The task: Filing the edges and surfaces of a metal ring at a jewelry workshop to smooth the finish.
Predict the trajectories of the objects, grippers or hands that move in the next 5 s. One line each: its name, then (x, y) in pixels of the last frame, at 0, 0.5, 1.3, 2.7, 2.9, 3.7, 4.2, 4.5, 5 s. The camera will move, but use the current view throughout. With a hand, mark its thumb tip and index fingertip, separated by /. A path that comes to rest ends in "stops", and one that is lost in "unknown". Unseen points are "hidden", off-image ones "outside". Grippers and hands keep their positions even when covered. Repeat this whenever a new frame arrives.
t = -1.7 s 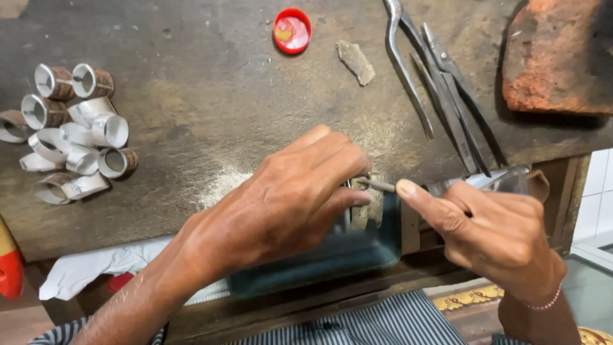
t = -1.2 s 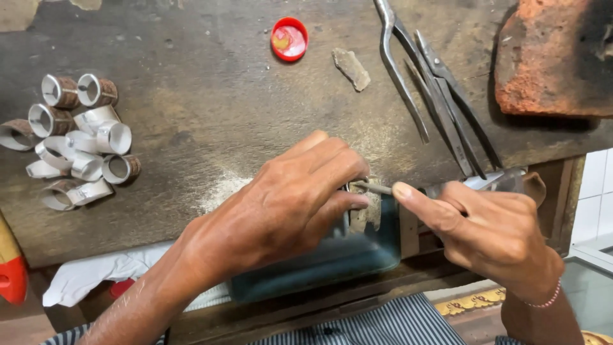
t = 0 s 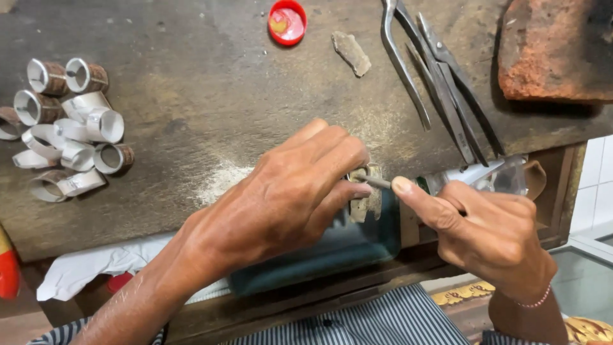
slim metal hand file: (386, 184) (390, 189) (380, 179) (384, 187) (376, 177) (384, 180) (392, 184) (392, 184) (382, 179)
right hand: (471, 198)/(406, 183) (463, 200)/(407, 190) (445, 191)/(395, 177) (445, 203)/(400, 188) (440, 195)/(394, 178) (445, 189)/(401, 179) (466, 190)/(410, 183) (463, 187)/(411, 183) (449, 184)/(400, 175)

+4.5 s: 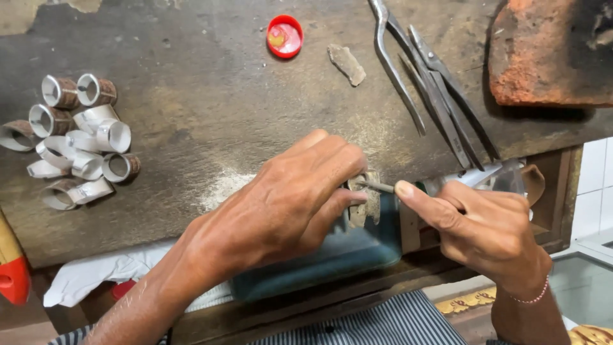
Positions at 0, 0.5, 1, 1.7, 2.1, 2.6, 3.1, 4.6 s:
silver metal ring: (355, 183) (355, 182) (355, 184) (355, 186) (355, 186) (356, 186) (357, 186) (380, 207)
slim metal hand file: (389, 189) (378, 183) (376, 185) (381, 186) (386, 187) (380, 187) (378, 191) (410, 201)
left hand: (366, 195)/(344, 191) (363, 195)/(344, 191) (369, 197)/(345, 194) (363, 198)/(349, 195) (363, 200)/(344, 195) (362, 200)/(349, 193) (366, 196)/(349, 193) (378, 227)/(389, 190)
right hand: (457, 190)/(406, 187) (443, 188)/(395, 179) (444, 189)/(391, 183) (442, 196)/(397, 184) (456, 188)/(402, 184) (434, 195)/(395, 185) (432, 197)/(393, 188) (397, 217)/(392, 196)

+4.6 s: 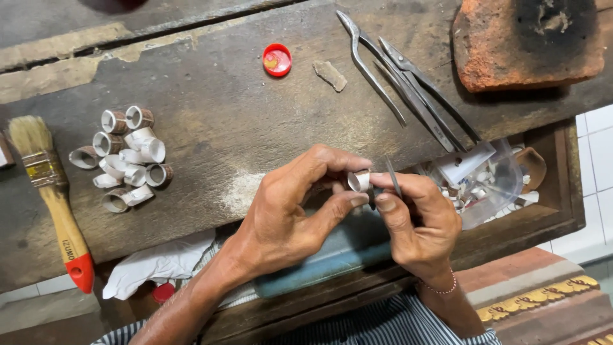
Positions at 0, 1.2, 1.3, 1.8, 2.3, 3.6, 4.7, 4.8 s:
silver metal ring: (359, 180) (330, 149) (330, 150) (327, 146) (328, 144) (327, 141) (330, 146) (337, 154)
slim metal hand file: (395, 181) (374, 173) (374, 173) (375, 174) (375, 174) (375, 175) (376, 176) (383, 181)
left hand: (359, 197)/(365, 166) (326, 157)/(336, 137) (326, 159)/(336, 139) (329, 160)/(332, 136) (330, 162)/(328, 130) (327, 158)/(336, 123) (335, 162)/(342, 127) (341, 168)/(350, 132)
right hand: (385, 195)/(380, 179) (375, 186)/(379, 164) (375, 185)/(380, 164) (377, 186)/(381, 165) (376, 187)/(382, 166) (377, 187)/(382, 167) (377, 187)/(381, 167) (383, 189)/(391, 171)

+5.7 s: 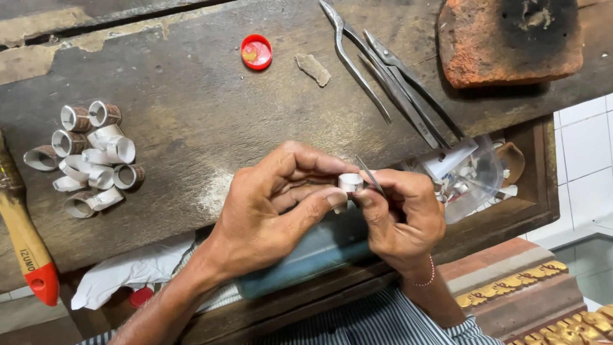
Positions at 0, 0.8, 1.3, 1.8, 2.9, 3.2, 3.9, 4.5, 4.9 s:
silver metal ring: (351, 182) (349, 184) (346, 175) (344, 177) (341, 169) (341, 169) (340, 170) (360, 189) (360, 189)
slim metal hand file: (374, 180) (375, 189) (399, 171) (388, 176) (375, 179) (374, 178) (371, 180) (377, 186) (373, 185)
left hand: (339, 196)/(344, 170) (351, 202)/(361, 165) (344, 197)/(344, 160) (342, 193)/(349, 164) (342, 193)/(343, 155) (339, 192)/(342, 156) (337, 193)/(341, 157) (352, 197)/(354, 177) (354, 210)/(353, 165)
right hand: (366, 192)/(374, 180) (367, 195)/(369, 186) (387, 183)/(384, 168) (380, 186)/(376, 169) (371, 189)/(367, 172) (371, 188)/(366, 170) (368, 189)/(364, 173) (365, 201)/(378, 180) (371, 192)/(372, 174)

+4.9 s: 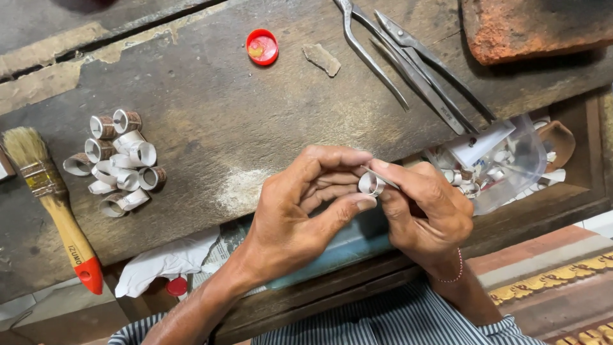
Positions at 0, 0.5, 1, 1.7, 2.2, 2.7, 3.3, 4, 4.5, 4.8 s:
silver metal ring: (372, 184) (358, 173) (357, 172) (356, 173) (342, 162) (340, 156) (346, 152) (345, 152) (341, 149) (337, 148)
slim metal hand file: (386, 179) (386, 168) (381, 167) (376, 168) (395, 163) (385, 163) (381, 172) (375, 174) stops
left hand: (365, 206)/(363, 160) (352, 196)/(354, 158) (355, 194)/(355, 158) (358, 196)/(354, 162) (345, 171)/(346, 148) (347, 164)/(343, 142) (353, 161)/(347, 139) (352, 162)/(348, 141) (348, 158)/(340, 139) (342, 156)/(338, 141)
right hand: (385, 187)/(385, 167) (387, 181)/(386, 159) (384, 180)/(383, 157) (379, 182)/(378, 158) (398, 178)/(397, 153) (398, 182)/(398, 164) (400, 192)/(393, 177) (406, 188)/(388, 177) (412, 187)/(386, 172) (415, 181)/(386, 170)

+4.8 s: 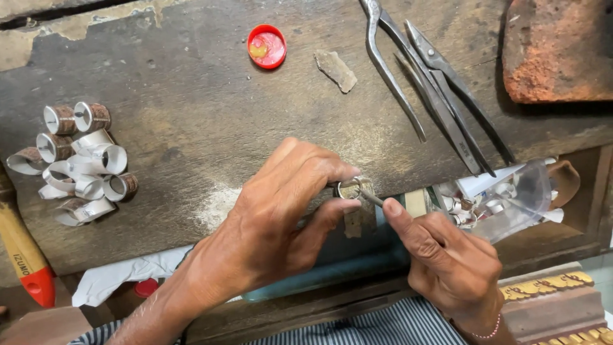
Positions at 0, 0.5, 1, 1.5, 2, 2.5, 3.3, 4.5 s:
silver metal ring: (349, 189) (343, 195) (343, 194) (340, 197) stops
left hand: (353, 201)/(350, 180) (349, 205)/(346, 187) (352, 204)/(341, 191) (346, 209)/(340, 194) (345, 211)/(338, 197) (347, 210)/(342, 194) (347, 215)/(340, 201) (346, 213)/(342, 205)
right hand: (422, 219)/(394, 205) (430, 220)/(395, 208) (426, 204)/(390, 199) (417, 198)/(391, 191) (453, 198)/(399, 194) (450, 198)/(398, 191) (442, 204)/(390, 197) (449, 207)/(395, 201)

